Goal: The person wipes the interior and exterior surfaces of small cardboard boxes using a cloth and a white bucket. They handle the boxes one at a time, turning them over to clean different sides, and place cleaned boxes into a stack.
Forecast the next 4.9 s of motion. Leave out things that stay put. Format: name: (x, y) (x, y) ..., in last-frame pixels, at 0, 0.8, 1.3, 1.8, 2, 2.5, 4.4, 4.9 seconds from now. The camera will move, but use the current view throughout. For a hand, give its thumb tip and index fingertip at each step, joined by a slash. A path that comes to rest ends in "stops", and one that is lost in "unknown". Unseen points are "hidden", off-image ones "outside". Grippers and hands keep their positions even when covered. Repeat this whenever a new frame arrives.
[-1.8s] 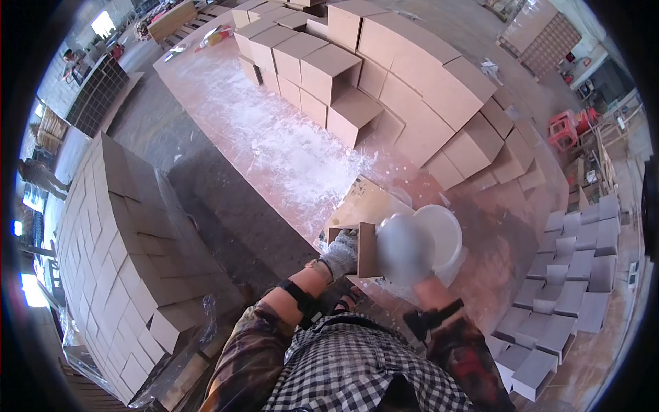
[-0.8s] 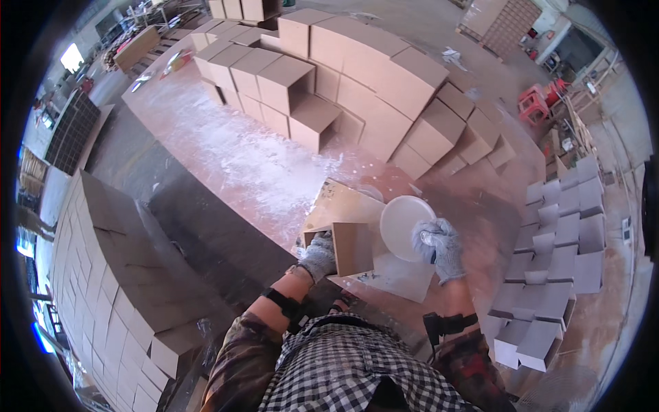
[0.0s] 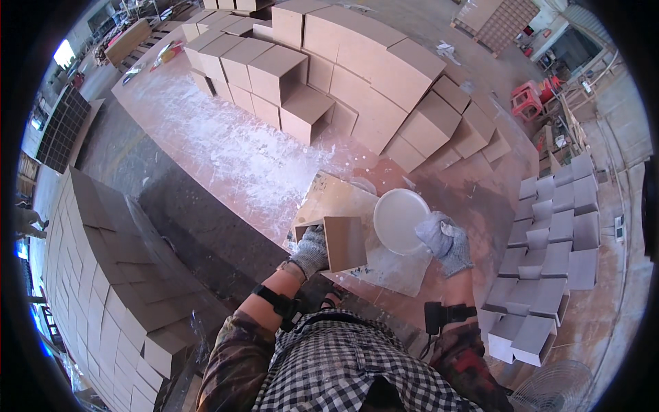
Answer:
small open brown box: (335, 243) (333, 244) (333, 243) (330, 245) (331, 243) (331, 240) (326, 241) (342, 229)
small white wiping cloth: (428, 233) (424, 236) (363, 249) (345, 243) (349, 233) (340, 269) hidden hidden
left hand: (342, 252)/(340, 228) (340, 251)/(338, 229) (340, 253)/(338, 228) (340, 256)/(336, 230) (344, 253)/(340, 229) (339, 248)/(337, 229) (334, 252)/(333, 234) (354, 245)/(352, 221)
right hand: (436, 228)/(433, 220) (431, 227)/(426, 221) (371, 240)/(367, 229) (339, 247)/(346, 240) (344, 234)/(348, 229) (334, 269)/(335, 263) (342, 267)/(343, 261) (360, 253)/(364, 248)

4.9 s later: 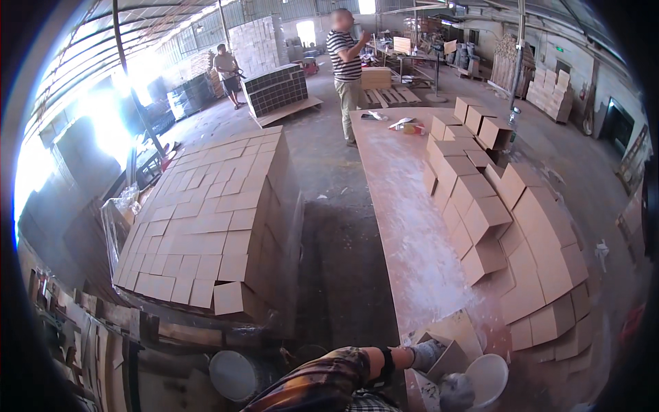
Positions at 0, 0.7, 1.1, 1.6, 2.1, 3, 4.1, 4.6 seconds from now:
small open brown box: (443, 357) (440, 360) (439, 361) (428, 358) (424, 354) (421, 356) (424, 359) (420, 362)
small white wiping cloth: hidden (466, 366) (465, 370) (474, 384) (437, 365) hidden (438, 396) (459, 348)
left hand: (440, 374)/(454, 357) (439, 372)/(451, 354) (438, 372)/(452, 354) (424, 368)/(435, 357) (428, 361)/(432, 358) (431, 355)/(439, 353) (428, 356)/(437, 351) (427, 366)/(431, 359)
right hand: (444, 379)/(449, 379) (464, 362)/(467, 363) (463, 366)/(464, 371) (470, 381)/(472, 382) (429, 371)/(434, 366) (460, 356)/(460, 358) (433, 396)/(436, 397) (454, 348)/(459, 347)

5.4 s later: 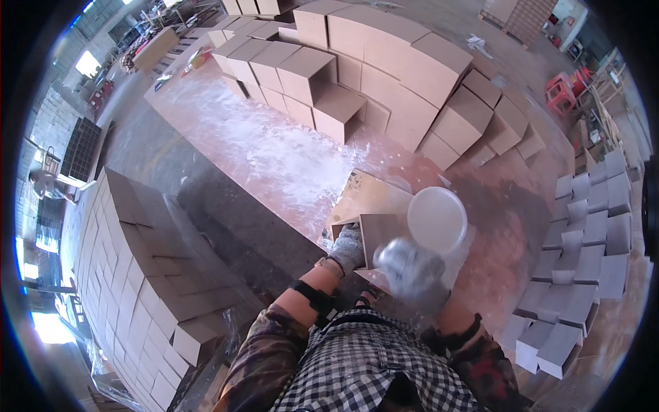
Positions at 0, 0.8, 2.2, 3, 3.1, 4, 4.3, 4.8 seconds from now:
small open brown box: (369, 239) (365, 239) (379, 234) (352, 220) (362, 215) (345, 235) (355, 241) (373, 230)
small white wiping cloth: (384, 255) (388, 228) hidden hidden hidden (429, 267) (431, 269) (412, 257)
left hand: (375, 251)/(373, 230) (378, 249)/(378, 231) (372, 237)/(373, 220) (356, 232)/(366, 221) (348, 229)/(355, 218) (341, 241)/(346, 225) (359, 245)/(366, 231) (374, 242)/(380, 223)
right hand: (383, 267)/(388, 261) (386, 243)/(388, 239) (405, 267)/(405, 259) (413, 258)/(414, 255) (414, 263)/(417, 262) (419, 273)/(424, 269) (425, 275)/(429, 271) (424, 257)/(421, 248)

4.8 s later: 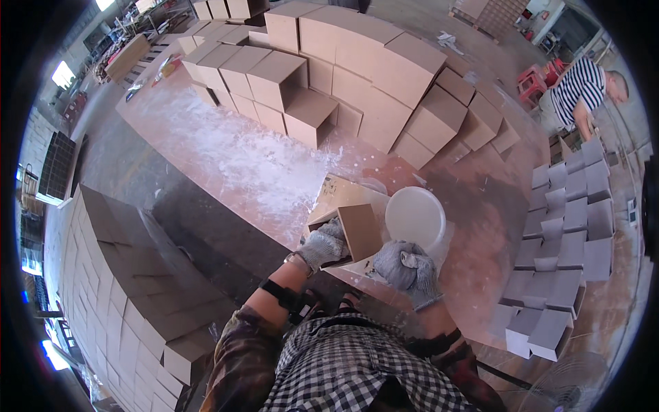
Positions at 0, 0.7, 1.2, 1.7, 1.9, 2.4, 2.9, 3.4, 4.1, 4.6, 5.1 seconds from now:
small open brown box: (348, 235) (349, 239) (349, 238) (346, 237) (340, 236) (339, 238) (342, 238) (352, 247) (361, 255) stops
small white wiping cloth: (389, 259) (368, 203) (359, 200) (357, 192) (423, 216) (429, 234) (438, 233) (441, 249) (382, 239) (391, 254) (376, 278)
left hand: (350, 247)/(354, 227) (343, 248)/(345, 232) (348, 249)/(349, 230) (352, 250)/(350, 227) (340, 249)/(339, 232) (342, 251)/(342, 232) (343, 250)/(344, 232) (352, 255)/(356, 240) (364, 268)/(366, 244) stops
right hand: (402, 257)/(397, 249) (364, 213)/(359, 210) (356, 204)/(361, 206) (358, 195)/(362, 195) (410, 214)/(412, 209) (424, 228)/(428, 221) (452, 225)/(452, 222) (438, 249)/(439, 241) (378, 248)/(377, 246) (388, 252)/(389, 251) (371, 276)/(374, 276)

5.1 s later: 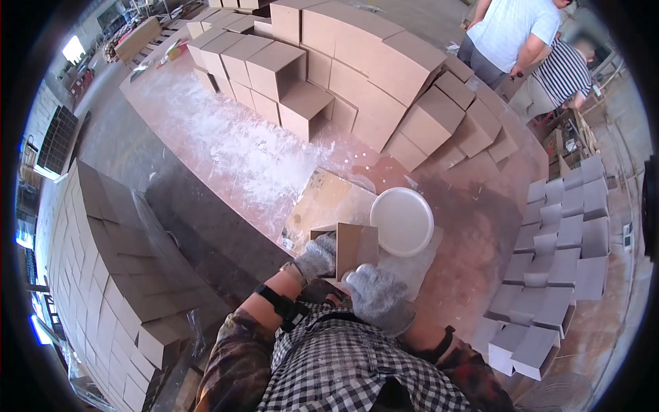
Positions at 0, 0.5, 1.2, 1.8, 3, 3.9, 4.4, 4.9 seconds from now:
small white wiping cloth: (359, 277) (355, 265) (356, 250) (351, 273) (349, 244) (386, 238) (387, 238) (382, 243)
right hand: (355, 275)/(357, 275) (349, 268)/(352, 264) (354, 255)/(353, 250) (343, 280)/(347, 270) (347, 254)/(348, 250) (382, 238)/(387, 237) (387, 235)/(389, 240) (377, 250)/(381, 247)

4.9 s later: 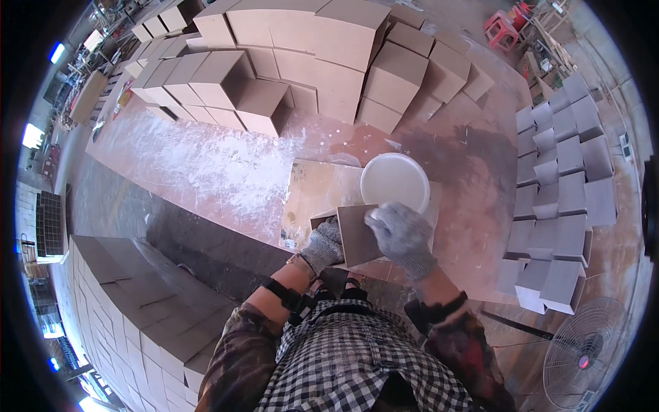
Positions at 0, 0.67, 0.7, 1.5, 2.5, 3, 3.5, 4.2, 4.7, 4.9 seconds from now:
small open brown box: (350, 236) (349, 236) (353, 236) (353, 236) (348, 224) (316, 217) (313, 209) (312, 196) (310, 205) (308, 210)
small white wiping cloth: (377, 218) (375, 258) (382, 265) (403, 251) (418, 249) (379, 207) (312, 262) (324, 290) (361, 196) (293, 201)
left hand: (357, 245)/(357, 226) (357, 247)/(357, 227) (358, 248)/(358, 228) (360, 246)/(358, 225) (342, 238)/(345, 224) (314, 233)/(317, 213) (317, 224)/(315, 189) (303, 217)/(299, 180) (295, 226)/(293, 191) (288, 229)/(297, 193)
right hand: (374, 227)/(377, 222) (376, 256)/(378, 255) (377, 265)/(379, 264) (394, 253)/(395, 251) (410, 248)/(415, 246) (372, 211)/(378, 202) (321, 278)/(317, 274) (342, 294)/(322, 303) (368, 230)/(364, 192) (316, 226)/(304, 217)

